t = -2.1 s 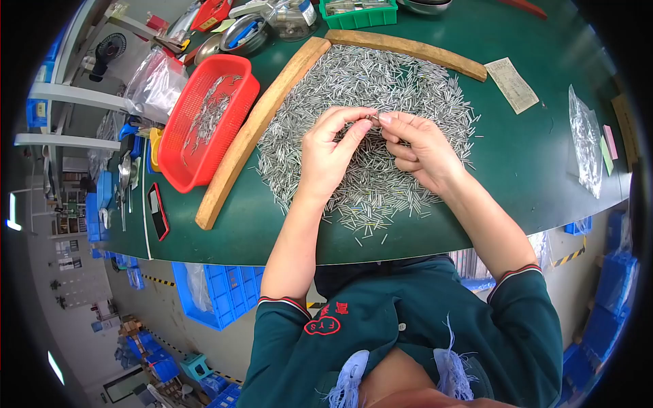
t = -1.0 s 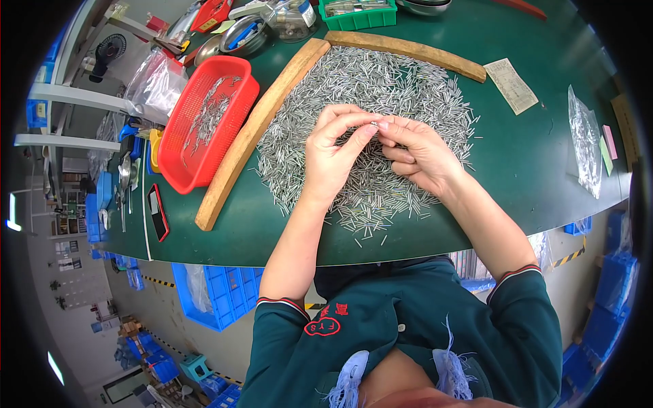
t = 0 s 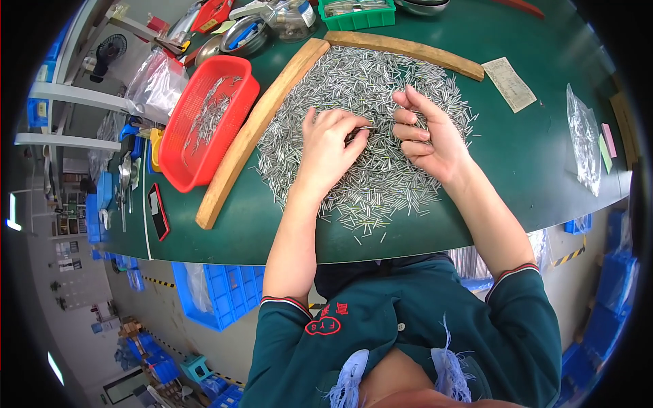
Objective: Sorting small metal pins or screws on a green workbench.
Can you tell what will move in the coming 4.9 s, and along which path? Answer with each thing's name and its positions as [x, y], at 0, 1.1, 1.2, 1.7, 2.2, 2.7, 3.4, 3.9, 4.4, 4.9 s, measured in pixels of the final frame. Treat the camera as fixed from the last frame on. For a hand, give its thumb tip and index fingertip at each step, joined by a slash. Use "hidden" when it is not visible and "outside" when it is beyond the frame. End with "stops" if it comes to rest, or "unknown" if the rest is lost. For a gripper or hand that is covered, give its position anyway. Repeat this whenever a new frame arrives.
small metal pin: hidden hidden hidden hidden hidden hidden hidden [363, 108] [374, 116] [375, 117]
left hand: [366, 136]/[365, 125] [364, 121]/[371, 109] [368, 124]/[375, 112] [373, 126]/[378, 116] [373, 128]/[379, 112] [375, 130]/[381, 116] [385, 138]/[368, 114] [360, 115]/[364, 105] [371, 122]/[374, 103] [371, 124]/[375, 109]
right hand: [412, 90]/[394, 97] [383, 118]/[376, 127] [381, 121]/[378, 130] [380, 123]/[382, 129] [382, 122]/[383, 128] [385, 117]/[382, 132] [428, 88]/[423, 107] [399, 99]/[384, 115] [385, 114]/[378, 122] [388, 118]/[379, 125]

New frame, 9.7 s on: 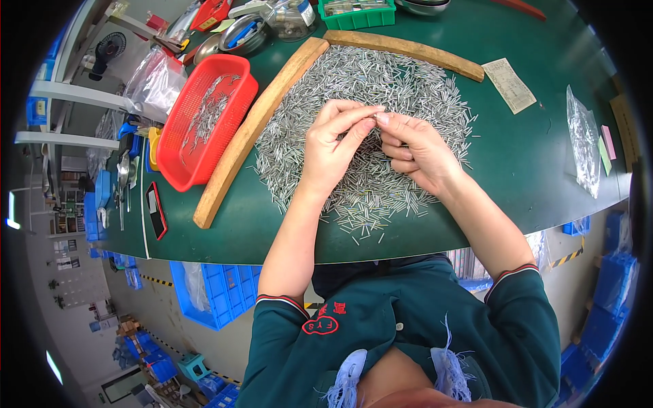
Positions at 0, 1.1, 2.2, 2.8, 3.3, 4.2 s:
left hand: [373, 124]/[378, 107] [378, 129]/[378, 105] [380, 129]/[387, 107] [381, 128]/[389, 108] [382, 128]/[391, 108] [353, 114]/[356, 99]
right hand: [381, 116]/[380, 128] [386, 115]/[386, 127] [385, 118]/[385, 130] [384, 118]/[387, 132] [385, 119]/[388, 131] [439, 74]/[435, 80]

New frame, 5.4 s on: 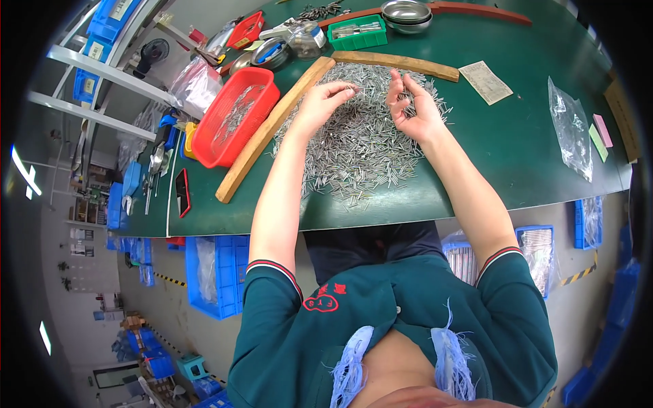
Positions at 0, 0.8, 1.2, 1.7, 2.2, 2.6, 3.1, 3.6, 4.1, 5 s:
small metal pin: [355, 91] [348, 102] [352, 105] [365, 115] [368, 116] [365, 112] [363, 112] [360, 109] [365, 113] hidden
handful of metal pins: [407, 104] [390, 121] [390, 123] [389, 132] [388, 131] [386, 131] [386, 131] [386, 130] [386, 133] [287, 91]
left hand: [353, 94]/[357, 90] [349, 107]/[351, 96] [355, 109]/[359, 97] [367, 118]/[370, 100] [370, 121]/[371, 105] [365, 116]/[371, 95] [364, 118]/[365, 98] [358, 115]/[356, 92] [364, 118]/[349, 81] [363, 102]/[362, 98]
right hand: [405, 75]/[390, 73] [378, 96]/[365, 109] [374, 101]/[361, 112] [375, 104]/[369, 117] [374, 112]/[369, 117] [373, 111]/[368, 120] [374, 110]/[365, 118] [368, 106]/[364, 118] [370, 107]/[364, 115] [383, 21]/[380, 25]

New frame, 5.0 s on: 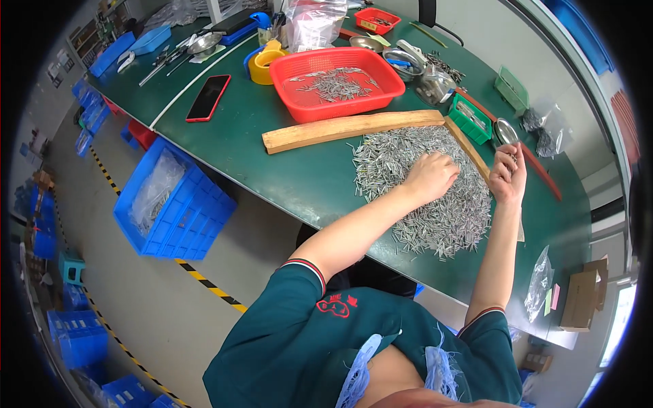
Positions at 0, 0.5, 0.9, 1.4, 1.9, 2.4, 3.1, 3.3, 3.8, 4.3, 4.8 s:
handful of metal pins: [408, 113] [380, 73] hidden hidden hidden hidden hidden hidden hidden hidden hidden
left hand: [454, 178]/[455, 173] [466, 177]/[463, 163] [464, 171]/[463, 163] [477, 202]/[482, 190] [487, 213]/[492, 198] [477, 223]/[478, 219] [475, 218]/[475, 216] stops
right hand: [514, 146]/[513, 148] [395, 49]/[378, 58] [406, 37]/[394, 46] [401, 111]/[408, 109] [402, 118]/[407, 113] [392, 110]/[395, 114] [397, 109]/[409, 114] [397, 110]/[409, 113] [403, 110]/[408, 113] [401, 112]/[398, 111] [412, 105]/[408, 105]

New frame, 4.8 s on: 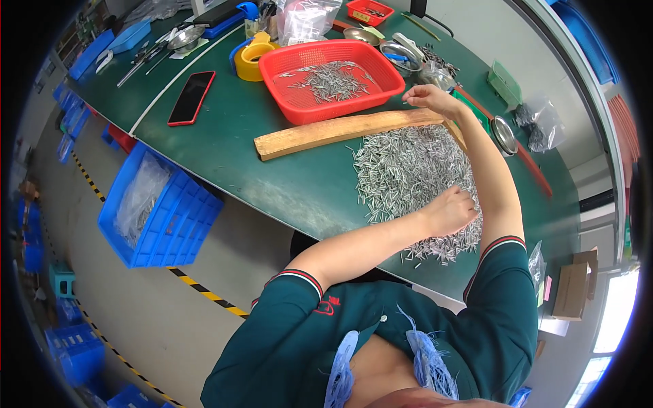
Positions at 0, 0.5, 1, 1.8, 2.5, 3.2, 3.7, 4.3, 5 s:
small metal pin: hidden hidden hidden hidden [453, 180] [457, 186] [455, 191] [450, 197] [452, 204]
left hand: [469, 219]/[468, 217] [462, 191]/[463, 187] [418, 141]/[415, 138] [437, 186]/[438, 179] [457, 184]/[461, 181] [455, 188]/[464, 181] [451, 191]/[467, 181] [451, 179]/[463, 169] [454, 189]/[466, 180]
right hand: [408, 103]/[403, 102] [464, 158]/[463, 150] [483, 184]/[487, 176] [466, 189]/[469, 178] [466, 193]/[458, 188] [478, 190]/[459, 182] [471, 191]/[449, 182] [464, 196]/[451, 179] [468, 192]/[448, 184]

